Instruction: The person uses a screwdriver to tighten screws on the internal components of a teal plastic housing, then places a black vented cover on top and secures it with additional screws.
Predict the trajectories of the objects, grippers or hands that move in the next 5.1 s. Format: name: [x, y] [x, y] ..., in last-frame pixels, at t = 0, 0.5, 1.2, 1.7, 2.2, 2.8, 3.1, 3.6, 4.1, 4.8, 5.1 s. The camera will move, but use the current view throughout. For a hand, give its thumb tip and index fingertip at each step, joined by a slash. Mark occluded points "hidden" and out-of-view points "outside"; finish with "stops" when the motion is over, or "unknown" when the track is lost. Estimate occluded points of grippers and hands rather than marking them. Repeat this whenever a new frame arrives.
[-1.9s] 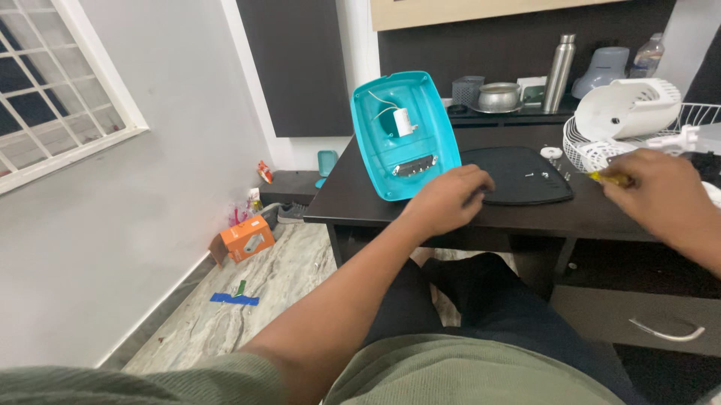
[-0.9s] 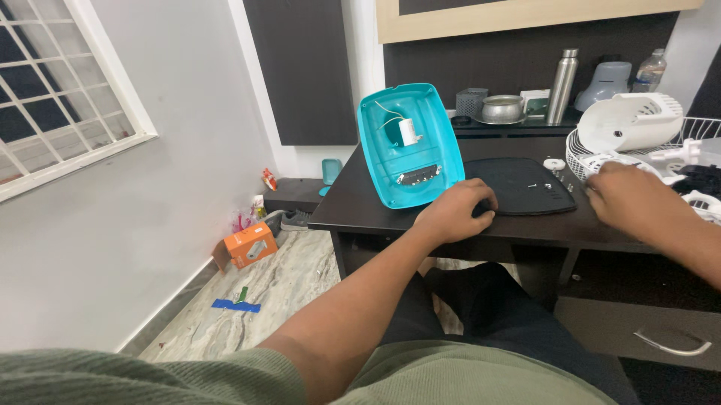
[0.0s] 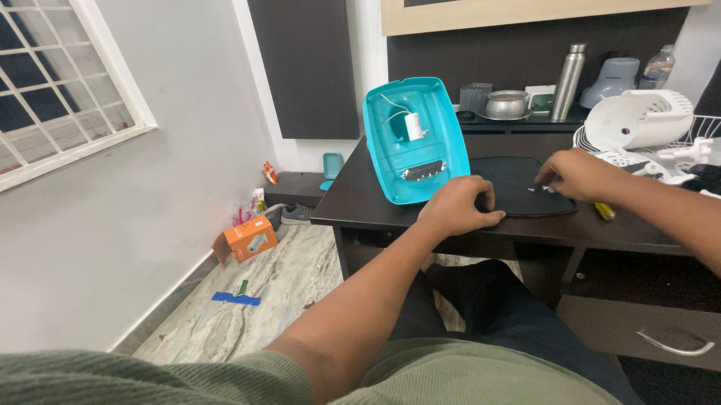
small silver screw: [531, 189] [525, 191] [521, 191] [518, 191] [518, 191] [519, 192] [515, 190] hidden hidden hidden hidden
small silver screw: [549, 189] hidden hidden [516, 185] [516, 185] [516, 185] [516, 185] [516, 185] [516, 185] [517, 176] [518, 172]
left hand: [502, 218]/[485, 210] [502, 217]/[479, 208] [497, 214]/[476, 206] [497, 213]/[476, 207] [495, 213]/[476, 206] [498, 212]/[476, 206] [498, 212]/[476, 207] [499, 210]/[476, 206] [500, 210]/[479, 207] [519, 188]/[519, 177] [515, 186]/[521, 178]
right hand: [553, 190]/[539, 182] [533, 195]/[523, 186] [527, 189]/[519, 183] [583, 177]/[572, 176] [570, 192]/[559, 189] [521, 190]/[517, 182] [517, 191]/[518, 186] [580, 170]/[570, 166] [587, 190]/[575, 188] [584, 186]/[574, 182] [574, 187]/[573, 183]

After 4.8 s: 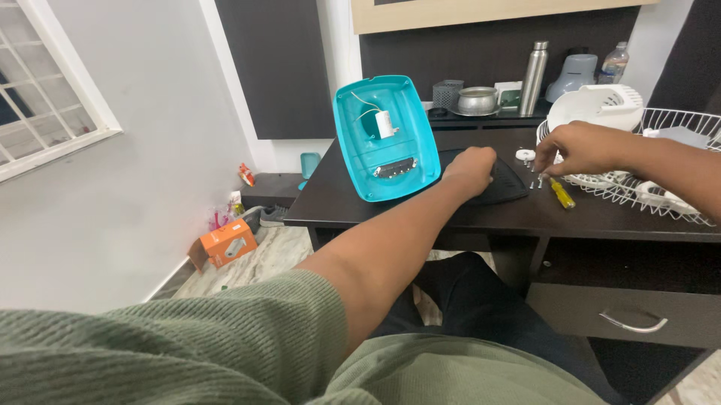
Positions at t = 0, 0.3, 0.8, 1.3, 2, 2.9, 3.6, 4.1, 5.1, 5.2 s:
teal plastic fan base housing: [386, 138] [386, 138] [386, 138] [386, 138] [386, 138] [386, 138] [380, 135] [376, 136] [407, 149] [406, 149]
black vented cover: [488, 180] [488, 180] [488, 180] [488, 180] [488, 180] [473, 175] [454, 192] [458, 126] [407, 126] [408, 125]
small silver screw: [486, 168] [487, 165] [488, 160] [500, 143] hidden hidden hidden hidden hidden hidden
left hand: [489, 180]/[489, 169] [486, 178]/[490, 170] [484, 161]/[490, 158] [494, 140]/[498, 141] [505, 193]/[502, 181] [499, 192]/[498, 184] [338, 170]/[324, 117] [332, 167]/[347, 139] [373, 130]/[370, 134] [372, 131]/[370, 136]
right hand: [549, 176]/[540, 172] [540, 177]/[539, 173] [518, 164]/[512, 156] [505, 149]/[499, 138] [533, 157]/[534, 151] [524, 163]/[519, 155] [479, 236]/[458, 216] [482, 87]/[469, 71] [461, 106]/[482, 80] [465, 139]/[483, 122]

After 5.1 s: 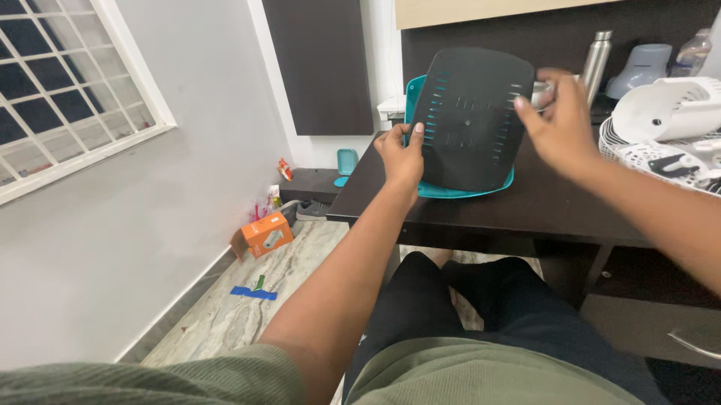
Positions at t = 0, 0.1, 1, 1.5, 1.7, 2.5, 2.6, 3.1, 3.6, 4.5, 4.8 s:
black vented cover: [470, 120] [470, 119] [466, 123] [460, 128] [462, 130] [460, 132] [458, 132] [463, 134] [465, 137] [464, 141] [461, 142]
left hand: [420, 125]/[415, 129] [418, 126]/[415, 131] [418, 143]/[408, 144] [415, 151]/[406, 154] [417, 149]/[408, 150] [411, 151]/[402, 151] [412, 149]/[403, 150] [415, 153]/[414, 151] [423, 148]/[424, 156] [422, 97]/[409, 103] [422, 101]/[408, 105]
right hand: [518, 102]/[543, 74] [518, 137]/[539, 120] [516, 160]/[517, 133] [510, 163]/[516, 139] [512, 164]/[517, 143] [511, 168]/[513, 150] [511, 168]/[513, 151] [513, 164]/[513, 157] [516, 163]/[512, 158] [506, 160]/[503, 164] [506, 163]/[503, 160]

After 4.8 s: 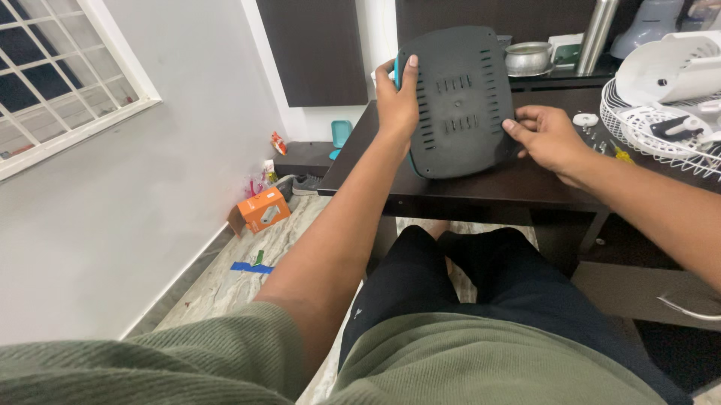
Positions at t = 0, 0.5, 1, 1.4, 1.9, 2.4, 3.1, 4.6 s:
teal plastic fan base housing: [451, 105] [449, 98] [454, 76] [465, 56] [468, 55] [473, 51] [473, 66] [453, 91]
black vented cover: [456, 102] [454, 97] [461, 97] [476, 107] [479, 107] [478, 108] [485, 92] [464, 88]
left hand: [413, 59]/[399, 65] [447, 127]/[421, 112] [442, 132]/[416, 104] [451, 140]/[428, 98] [454, 138]/[435, 101] [442, 68]/[446, 46] [448, 140]/[438, 110] [450, 150]/[433, 123]
right hand: [506, 124]/[502, 122] [510, 130]/[509, 118] [503, 139]/[513, 114] [511, 81]/[513, 41] [526, 76]/[523, 40] [525, 77]/[522, 45] [512, 133]/[519, 114] [606, 126]/[598, 118]

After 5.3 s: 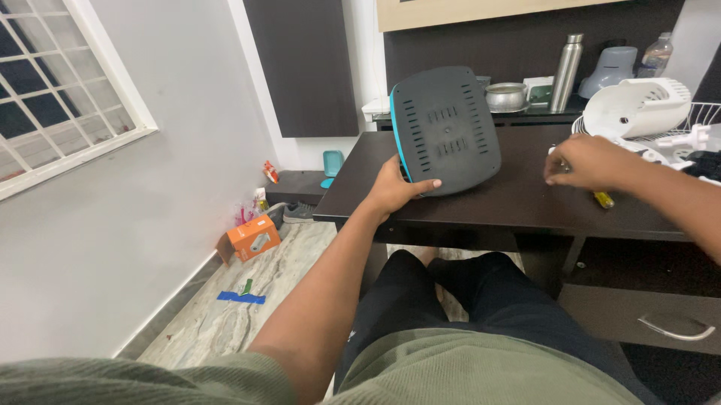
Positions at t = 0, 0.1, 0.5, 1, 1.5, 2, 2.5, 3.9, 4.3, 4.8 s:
teal plastic fan base housing: [436, 133] [434, 134] [429, 134] [439, 132] [396, 139] [404, 130] stops
small silver screw: hidden hidden hidden hidden hidden hidden [535, 181] [460, 177] [460, 182] [456, 182]
left hand: [438, 186]/[417, 160] [441, 182]/[422, 160] [440, 174]/[423, 157] [436, 167]/[421, 159] [431, 169]/[416, 151] [449, 163]/[427, 150] stops
right hand: [550, 185]/[551, 179] [532, 182]/[532, 175] [530, 157]/[512, 153] [498, 155]/[492, 174] [531, 166]/[512, 155] [513, 177]/[500, 163] [558, 157]/[547, 134] [461, 175]/[463, 169] [460, 182]/[462, 175] [458, 182]/[458, 176]

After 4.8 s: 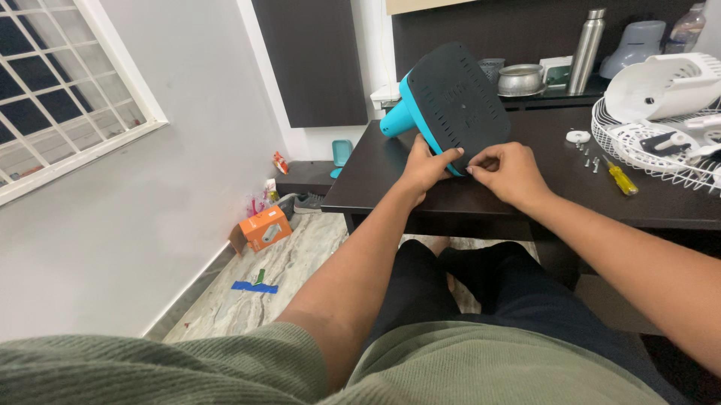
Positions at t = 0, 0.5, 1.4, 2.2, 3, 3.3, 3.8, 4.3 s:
yellow-handled screwdriver: [620, 178] [620, 178] hidden [528, 151] [514, 156] [513, 157] [507, 165] [508, 164]
right hand: [470, 169]/[471, 163] [468, 172]/[476, 168] [618, 188]/[626, 175] [506, 162]/[505, 154] [495, 167]/[493, 159] [494, 168]/[492, 160] [496, 176]/[492, 163] [494, 172]/[495, 165]

